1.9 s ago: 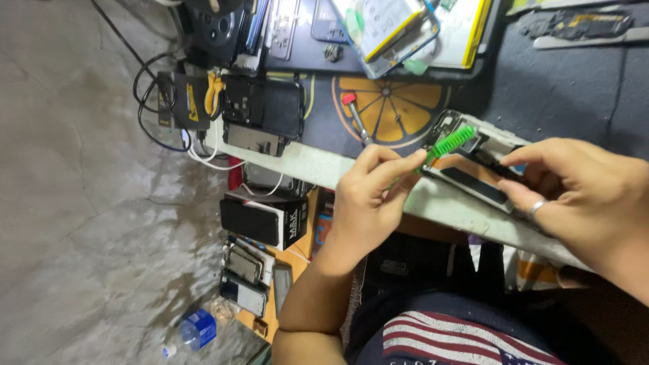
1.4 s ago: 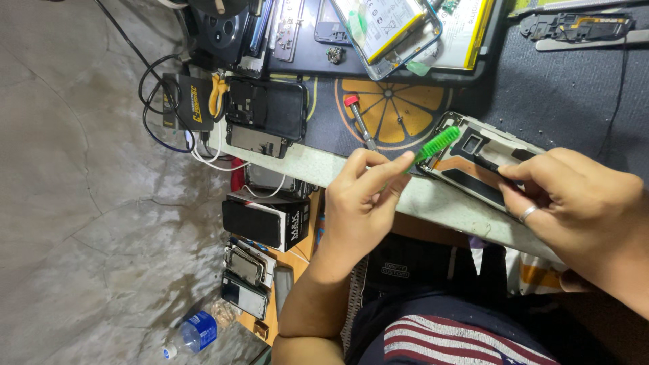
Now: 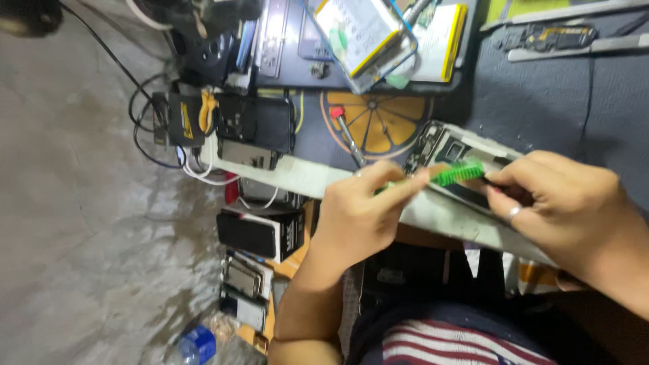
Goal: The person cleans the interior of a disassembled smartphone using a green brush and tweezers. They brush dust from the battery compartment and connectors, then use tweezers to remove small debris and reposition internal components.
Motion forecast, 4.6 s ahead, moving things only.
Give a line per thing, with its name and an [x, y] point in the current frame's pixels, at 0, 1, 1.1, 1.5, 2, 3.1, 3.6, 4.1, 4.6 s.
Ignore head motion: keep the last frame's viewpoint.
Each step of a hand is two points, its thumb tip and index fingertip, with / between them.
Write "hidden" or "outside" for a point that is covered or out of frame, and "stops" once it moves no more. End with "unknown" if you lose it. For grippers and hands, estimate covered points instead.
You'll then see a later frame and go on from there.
green toothbrush: [426, 180] [420, 176] [421, 176] [438, 203] [426, 196] [390, 227] [432, 207] [429, 205] [426, 209]
small black speaker module: [492, 184] [488, 182] [489, 182] [492, 185] [493, 186] [475, 175] [481, 177] [485, 182] [483, 184]
left hand: [411, 183]/[433, 163] [410, 182]/[414, 168] [412, 185]/[415, 172] [417, 210]/[434, 184] [406, 207]/[420, 183] [419, 175]/[398, 158] [458, 175]/[451, 145] [453, 175]/[447, 147] [453, 175]/[447, 147]
right hand: [492, 192]/[499, 176] [492, 195]/[482, 165] [493, 194]/[482, 165] [494, 191]/[481, 161] [493, 193]/[487, 169] [503, 182]/[496, 179] [507, 185]/[506, 197] [496, 206]/[495, 193] [493, 209]/[493, 199]

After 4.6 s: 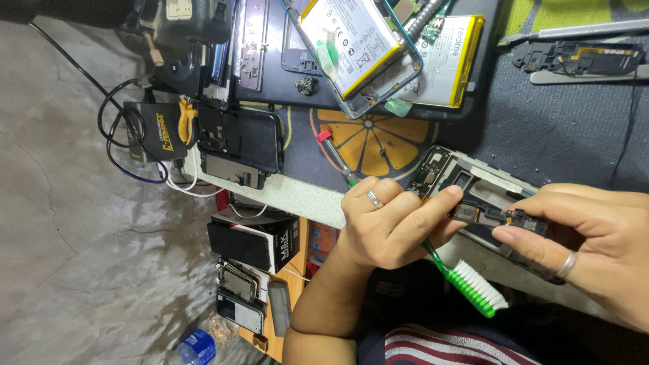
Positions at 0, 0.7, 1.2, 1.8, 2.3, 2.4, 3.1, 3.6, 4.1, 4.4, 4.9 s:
green toothbrush: [432, 253] [428, 254] [430, 253] [346, 230] [279, 179] [284, 184] [285, 182] [277, 168] [266, 185] [369, 223] [360, 207]
disassembled smartphone frame: [493, 211] [493, 211] [493, 211] [496, 206] [505, 204] [505, 200] [507, 211] [499, 202] [508, 208] [509, 216] [513, 230]
small black speaker module: [495, 217] [492, 214] [489, 213] [393, 194] [300, 158] [303, 161] [308, 156] stops
left hand: [462, 213]/[457, 187] [459, 212]/[455, 186] [454, 210]/[455, 186] [373, 196]/[356, 182] [290, 171]/[278, 162] [291, 175]/[275, 161] [292, 177]/[277, 159] [277, 165]/[268, 149] [262, 168]/[250, 156] [362, 186]/[362, 173] [368, 169]/[357, 160]
right hand: [504, 240]/[503, 225] [505, 233]/[498, 217] [502, 228]/[506, 211] [491, 222]/[487, 192] [472, 244]/[476, 206] [474, 239]/[469, 197] [470, 240]/[481, 203] [469, 233]/[480, 195] [476, 231]/[488, 186] [481, 236]/[484, 191] [481, 255]/[487, 203]

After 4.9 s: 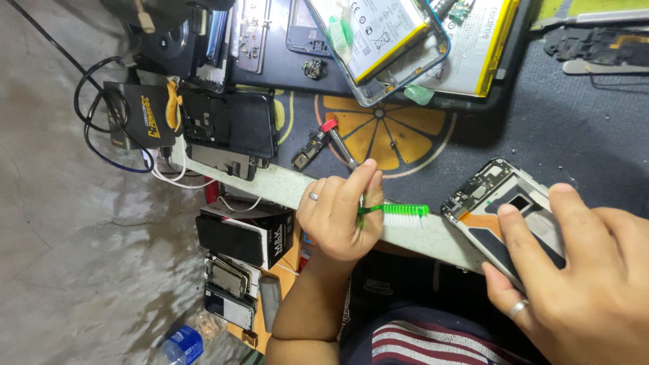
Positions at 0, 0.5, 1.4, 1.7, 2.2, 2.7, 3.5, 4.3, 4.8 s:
green toothbrush: [369, 210] [363, 212] [377, 211] [391, 205] [400, 210] [408, 217] [421, 207] [411, 179] [380, 183]
left hand: [378, 169]/[368, 159] [373, 174]/[364, 164] [413, 226]/[377, 162] [425, 212]/[390, 191] [431, 207]/[398, 196] [443, 213]/[406, 200] [452, 201]/[417, 196] [445, 181]/[412, 186] [422, 175]/[394, 188]
right hand: [496, 262]/[506, 208] [499, 265]/[492, 205] [493, 271]/[490, 203] [494, 272]/[487, 203] [491, 272]/[484, 203] [493, 270]/[489, 203] stops

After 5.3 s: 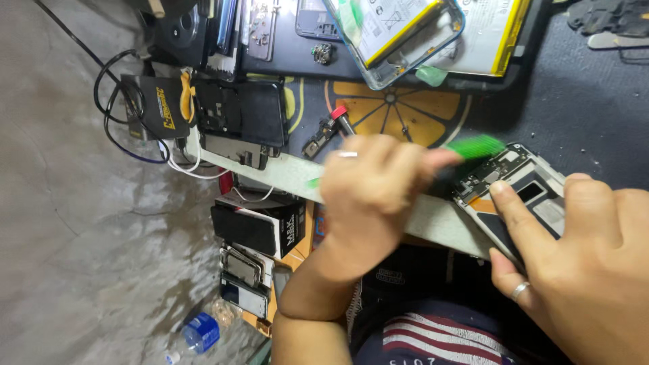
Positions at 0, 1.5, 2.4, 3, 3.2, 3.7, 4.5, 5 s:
green toothbrush: [418, 164] [379, 211] [392, 217] [440, 214] [393, 202] [402, 187] [430, 184] [426, 150]
disassembled smartphone frame: [540, 225] [541, 228] [540, 221] [540, 225] [542, 225] [541, 229] [543, 231] [553, 242]
left hand: [449, 160]/[415, 172] [412, 201]/[384, 213] [390, 226]/[388, 219] [425, 226]/[436, 208] [391, 222]/[402, 204] [404, 208]/[409, 199] [424, 189]/[425, 181] [406, 170]/[414, 158]
right hand: [503, 256]/[498, 188] [494, 251]/[501, 184] [495, 250]/[527, 179] [492, 250]/[527, 178] [498, 253]/[530, 183] [497, 256]/[530, 185] [496, 258]/[529, 189] [506, 253]/[542, 188]

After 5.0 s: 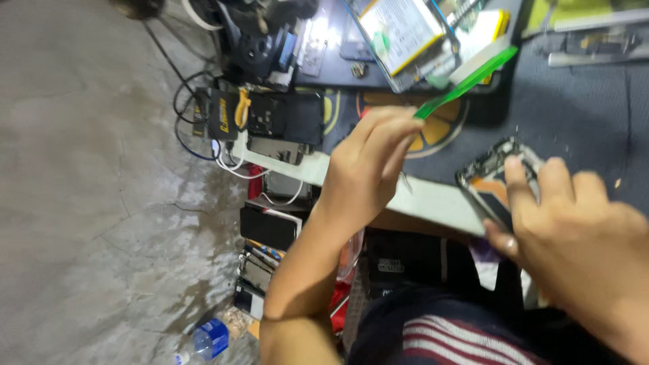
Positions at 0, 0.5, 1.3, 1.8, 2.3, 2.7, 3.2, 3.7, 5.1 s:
disassembled smartphone frame: [529, 206] [539, 201] [526, 177] [524, 173] [522, 173] [522, 174] [518, 163] [532, 167] [546, 181]
right hand: [493, 220]/[518, 162] [499, 209]/[498, 148] [503, 202]/[502, 145] [498, 203]/[518, 148] [497, 203]/[518, 153] [501, 203]/[519, 153] [498, 200]/[508, 150] [502, 202]/[492, 165] [493, 195]/[496, 189]

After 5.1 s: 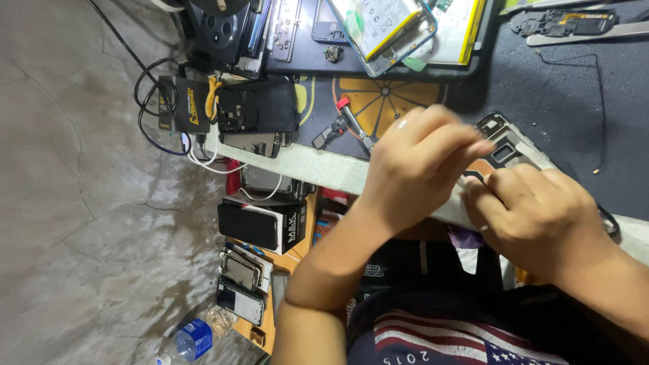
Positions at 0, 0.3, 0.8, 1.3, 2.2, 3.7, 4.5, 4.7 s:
disassembled smartphone frame: [529, 182] [533, 183] [538, 183] [531, 178] [533, 181] [516, 183] stops
curved metal tweezers: [588, 36] [588, 36] outside [487, 97] hidden [461, 134] [423, 166] [413, 158]
left hand: [488, 142]/[468, 141] [601, 41]/[587, 32] outside [462, 122]/[465, 96] outside [482, 154]/[494, 160] [412, 175]/[410, 157] [401, 168]/[397, 149]
right hand: [476, 195]/[478, 188] [486, 198]/[480, 185] [483, 194]/[484, 190] [483, 197]/[483, 194] [481, 208]/[477, 183] [520, 174]/[520, 136] [547, 147]/[551, 113] [500, 185]/[503, 146]

